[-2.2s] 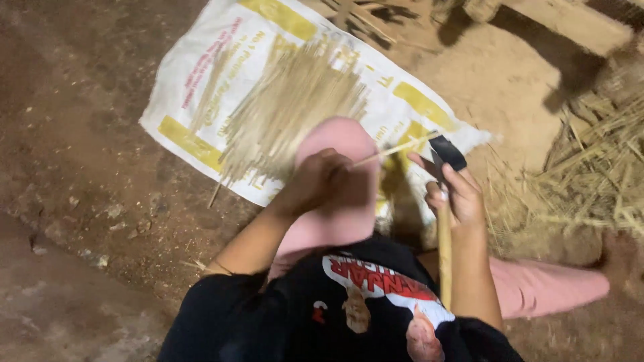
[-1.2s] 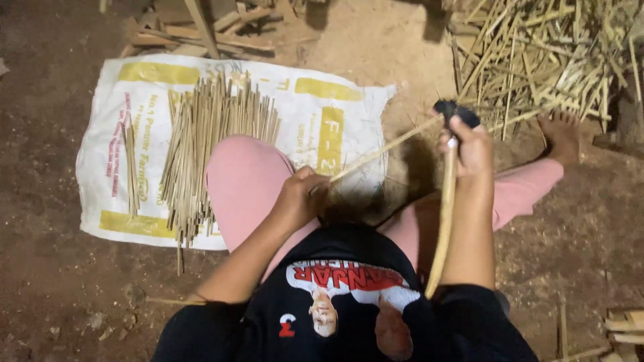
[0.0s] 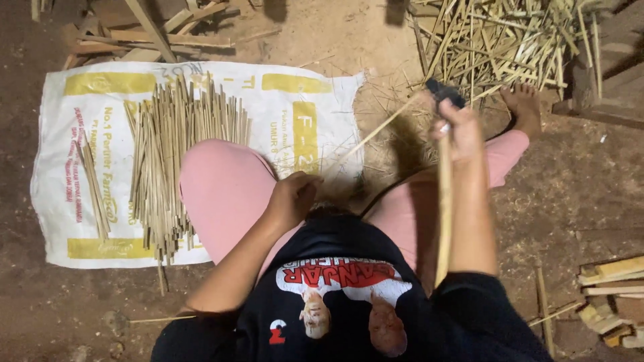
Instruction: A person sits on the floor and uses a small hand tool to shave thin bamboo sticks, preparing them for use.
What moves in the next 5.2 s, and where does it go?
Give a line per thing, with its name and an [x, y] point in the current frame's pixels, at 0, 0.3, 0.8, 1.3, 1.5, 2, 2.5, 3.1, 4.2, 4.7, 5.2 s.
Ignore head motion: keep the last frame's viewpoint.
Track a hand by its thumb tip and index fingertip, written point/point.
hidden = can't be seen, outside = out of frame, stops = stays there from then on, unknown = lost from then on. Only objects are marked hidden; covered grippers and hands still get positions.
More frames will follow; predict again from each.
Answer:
knife with long wooden handle and black-wrapped blade: [445, 181] [393, 214] [372, 224] [368, 228] [424, 192] [402, 216] [372, 225] [388, 219] [415, 206] [409, 208] [397, 218]
thin bamboo stick: [368, 139] [367, 138] [363, 142] [365, 143] [368, 151] [365, 154] [363, 142] [367, 147] [329, 179] [279, 140] [290, 160]
left hand: [317, 186]/[321, 188] [320, 186]/[321, 191] [318, 189]/[323, 191] [321, 190]/[327, 186] [321, 197]/[328, 194] [314, 196]/[320, 201] [323, 187]/[323, 185] [324, 185]/[318, 188] [330, 186]/[327, 181] [297, 140]/[296, 136] [302, 156]/[303, 154]
right hand: [435, 107]/[435, 105] [362, 153]/[385, 130] [340, 173]/[340, 172] [337, 181]/[344, 184] [400, 125]/[410, 131] [366, 158]/[369, 156] [336, 172]/[343, 178] [356, 157]/[355, 163] [403, 141]/[406, 144] [407, 142]/[376, 136] [387, 148]/[370, 147]

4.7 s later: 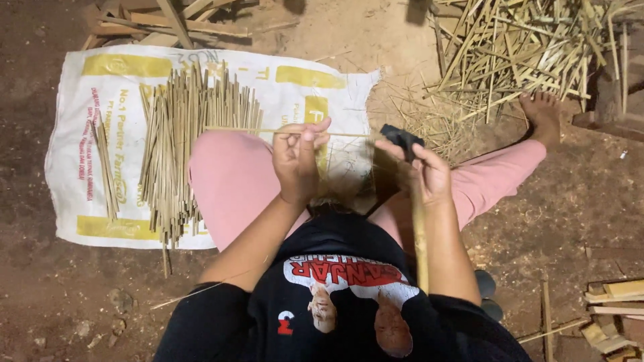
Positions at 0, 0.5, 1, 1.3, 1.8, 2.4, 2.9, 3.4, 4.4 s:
knife with long wooden handle and black-wrapped blade: [418, 206] [405, 216] [433, 202] [383, 219] [424, 207] [395, 218] [385, 219] stops
thin bamboo stick: [288, 132] [298, 152] [374, 147] [375, 135] [372, 143] [376, 136] [373, 134] [371, 138] [360, 152]
left hand: [306, 132]/[305, 128] [311, 149]/[312, 147] [315, 183]/[323, 172] [332, 169]/[327, 177] [326, 179]/[329, 182] [330, 178]/[332, 181] [324, 182]/[328, 184] [324, 186]/[330, 182] [320, 189]/[329, 183]
right hand: [419, 139]/[387, 131] [398, 144]/[381, 143] [420, 135]/[426, 136] [344, 158]/[350, 163] [404, 122]/[411, 131] [371, 141]/[378, 148] [351, 144]/[362, 154] [366, 148]/[364, 153] [371, 152]/[375, 154]

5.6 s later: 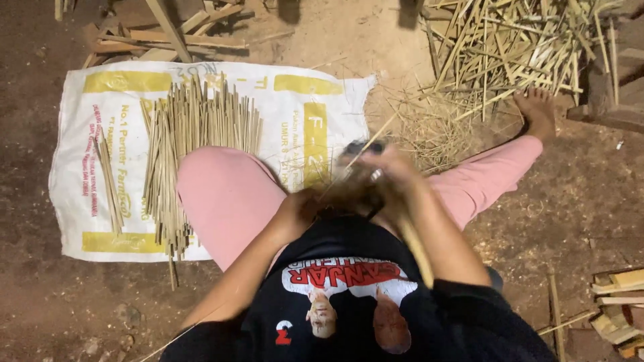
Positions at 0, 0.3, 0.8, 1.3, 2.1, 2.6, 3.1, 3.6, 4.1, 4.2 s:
knife with long wooden handle and black-wrapped blade: [401, 215] [403, 217] [396, 208] [370, 222] [386, 215] [387, 208] [379, 181] [230, 157] [199, 183] [201, 186]
thin bamboo stick: [354, 160] [349, 161] [340, 169] [296, 200] [294, 202] [283, 206] [280, 178] [139, 197] [108, 219] [105, 217]
left hand: [315, 201]/[323, 199] [315, 204]/[323, 197] [314, 198]/[319, 197] [320, 181]/[316, 196] [322, 181]/[312, 192] [309, 184]/[305, 196] [266, 196]/[262, 195] [131, 256]/[137, 258] [120, 261]/[123, 263] [111, 261]/[118, 265]
right hand: [355, 156]/[358, 163] [364, 150]/[369, 148] [362, 150]/[363, 151] [339, 174]/[340, 169] [346, 164]/[348, 158] [361, 159]/[359, 152] [346, 124]/[344, 120] [148, 133]/[151, 131] [127, 175]/[131, 170] [132, 180]/[135, 176]

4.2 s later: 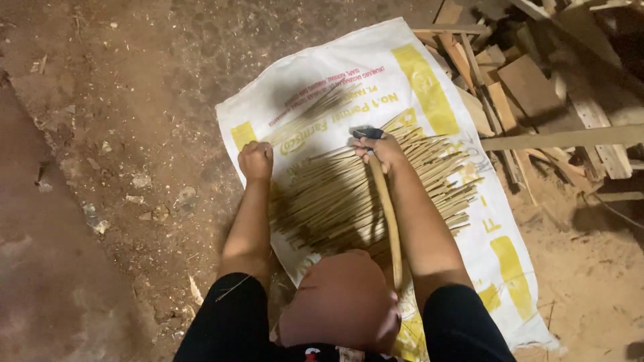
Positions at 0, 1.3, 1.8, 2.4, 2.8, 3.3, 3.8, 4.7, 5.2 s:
knife with long wooden handle and black-wrapped blade: [385, 201] outside outside outside outside outside outside outside outside
thin bamboo stick: hidden hidden hidden [501, 199] outside outside outside outside outside
left hand: [269, 144]/[267, 151] [440, 222]/[446, 208] [384, 190]/[374, 181] [424, 225]/[428, 220] [459, 355]/[467, 356] outside outside [463, 361]/[459, 358] outside
right hand: [363, 138]/[364, 134] [481, 317]/[473, 306] [506, 361]/[506, 359] outside outside outside outside outside outside

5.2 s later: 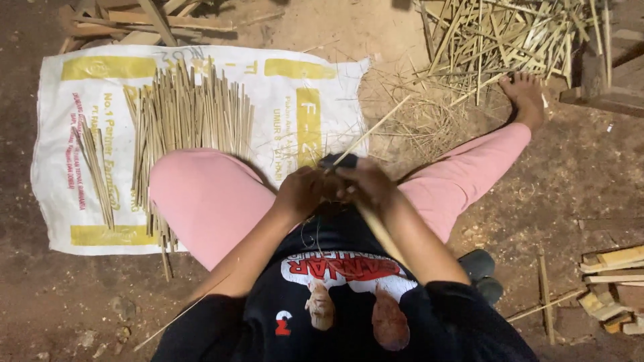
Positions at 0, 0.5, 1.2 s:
knife with long wooden handle and black-wrapped blade: [368, 217] [392, 217] [387, 221]
left hand: [323, 177]/[325, 182] [328, 181]/[332, 181] [329, 188]/[336, 186]
right hand: [338, 165]/[342, 169] [366, 151]/[373, 158] [348, 159]/[358, 177]

